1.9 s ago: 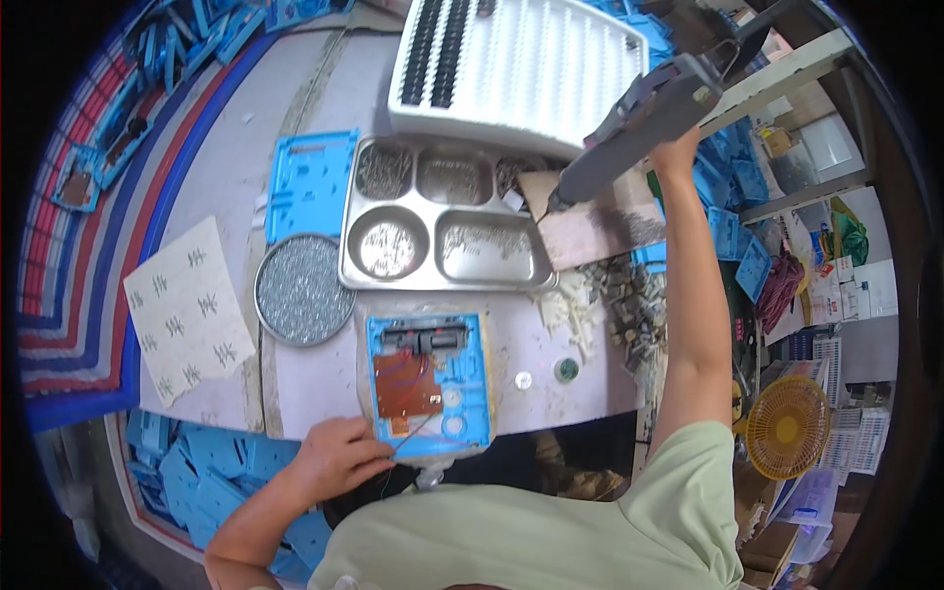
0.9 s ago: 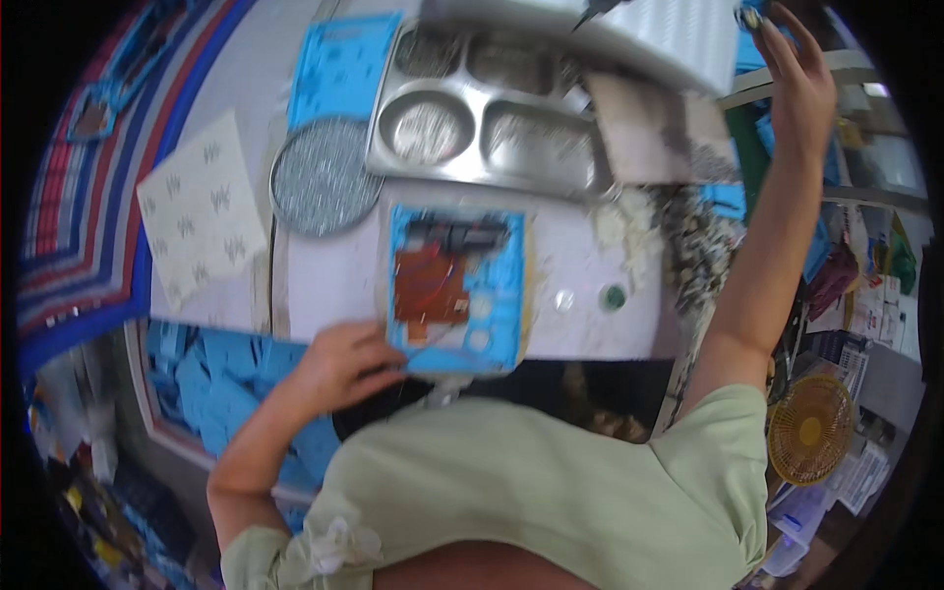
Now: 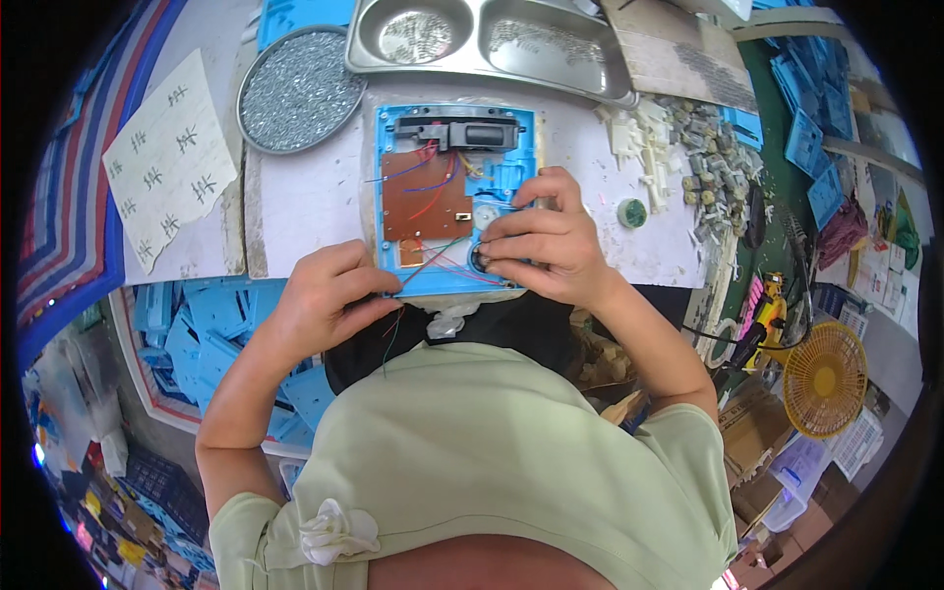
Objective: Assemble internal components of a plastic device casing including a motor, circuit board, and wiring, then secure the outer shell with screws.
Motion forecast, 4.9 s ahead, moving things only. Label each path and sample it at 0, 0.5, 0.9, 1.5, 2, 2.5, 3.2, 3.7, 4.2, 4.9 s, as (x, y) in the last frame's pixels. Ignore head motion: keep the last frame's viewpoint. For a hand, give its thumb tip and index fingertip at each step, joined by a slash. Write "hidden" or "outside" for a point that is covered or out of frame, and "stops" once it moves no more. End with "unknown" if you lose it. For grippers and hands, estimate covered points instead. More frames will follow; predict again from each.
white plastic plunger: hidden hidden (673, 163) (581, 256) (615, 260) (522, 225) (494, 216) (517, 218) stops
small metal coil spring: hidden hidden hidden (513, 249) (577, 265) (476, 218) hidden hidden hidden hidden
small silver motor: hidden hidden hidden hidden hidden hidden hidden (692, 189) (628, 122) (712, 186)
left hand: (390, 308)/(393, 285) (394, 275)/(400, 249) (549, 38)/(543, 32) (495, 242)/(515, 246) (501, 227)/(503, 212) (461, 204)/(461, 198) (461, 213)/(463, 203) (468, 227)/(483, 211) (632, 146)/(591, 130) (661, 43)/(652, 31)
right hand: (491, 270)/(490, 252) (616, 148)/(631, 141) (658, 180)/(669, 150) (575, 277)/(590, 240) (609, 285)/(610, 246) (550, 249)/(543, 219) (515, 245)/(502, 221) (695, 202)/(701, 183) (617, 155)/(635, 121) (712, 231)/(715, 198)

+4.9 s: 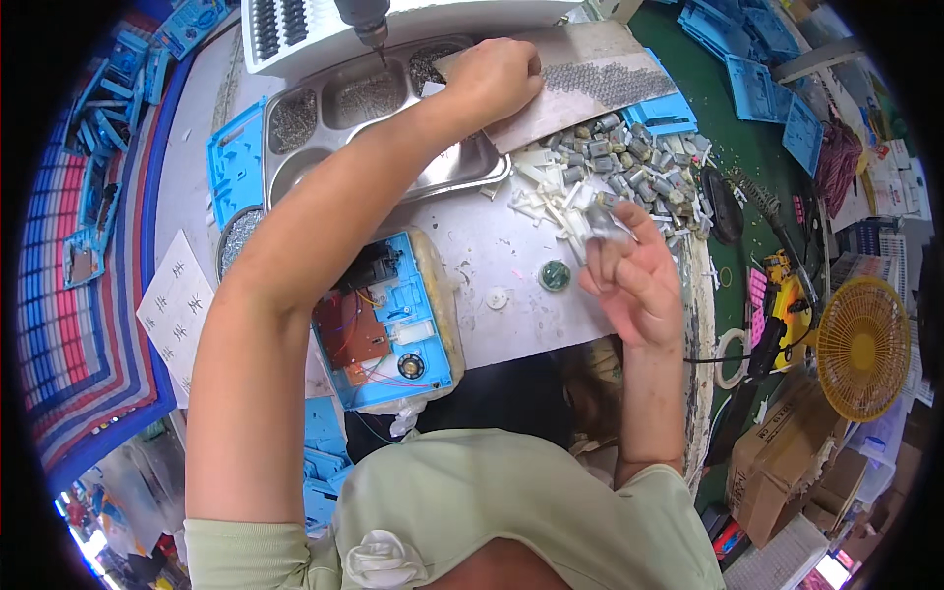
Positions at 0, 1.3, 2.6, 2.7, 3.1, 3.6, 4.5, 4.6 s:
small silver motor: (608, 218) (582, 262) (569, 272) (563, 271) (471, 335) (430, 350) (416, 375) (416, 371)
left hand: (538, 80)/(528, 72) (443, 321)/(448, 311) (426, 369)/(422, 357) (427, 370)/(425, 359) (441, 372)/(433, 350) (433, 375)/(422, 346) (414, 376)/(402, 369) (413, 377)/(402, 369)
right hand: (622, 269)/(619, 229) (576, 279)/(588, 256) (582, 281)/(565, 252) (579, 275)/(559, 248) (488, 361)/(474, 298) (445, 369)/(431, 312) (445, 377)/(422, 368) (447, 372)/(421, 363)

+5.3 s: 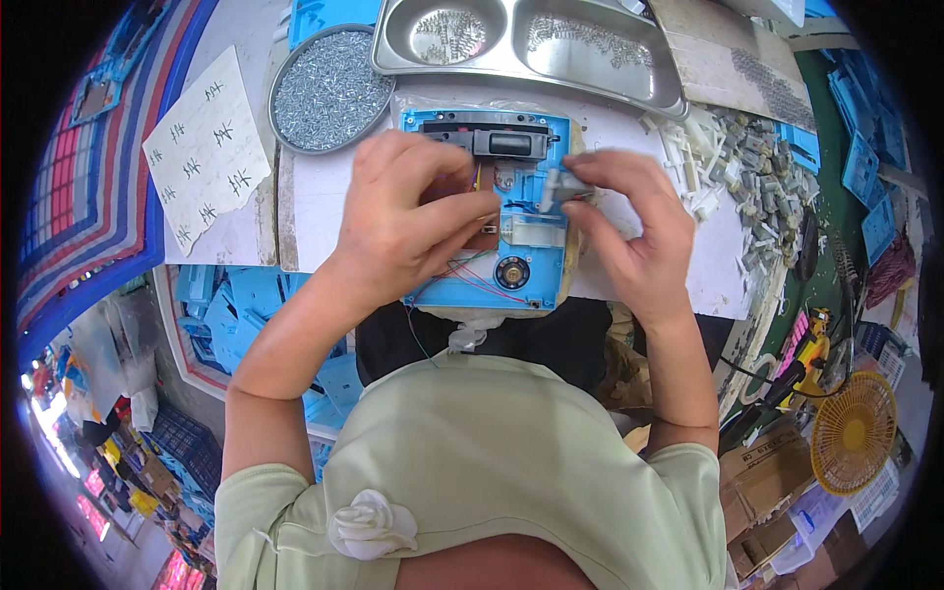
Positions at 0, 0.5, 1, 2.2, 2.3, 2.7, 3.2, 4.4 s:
black-handled soldering iron: (794, 370) (794, 370) (794, 370) (794, 370) (794, 370) (794, 370) (794, 370) (658, 296)
thin yellow wires: (479, 176) (474, 183) (515, 190) (560, 191) (562, 192) (526, 164) (554, 189) (548, 195)
left hand: (470, 217)/(493, 199) (462, 233)/(483, 208) (475, 227)/(485, 198) (544, 191)/(546, 181) (541, 194)/(547, 181) (508, 175)/(511, 160) (530, 194)/(539, 180) (517, 202)/(530, 189)
right hand: (571, 211)/(581, 176) (556, 203)/(558, 176) (532, 199)/(527, 182) (563, 204)/(576, 188) (567, 207)/(578, 189) (561, 207)/(560, 187) (824, 344)/(825, 334) (659, 303)/(663, 280)

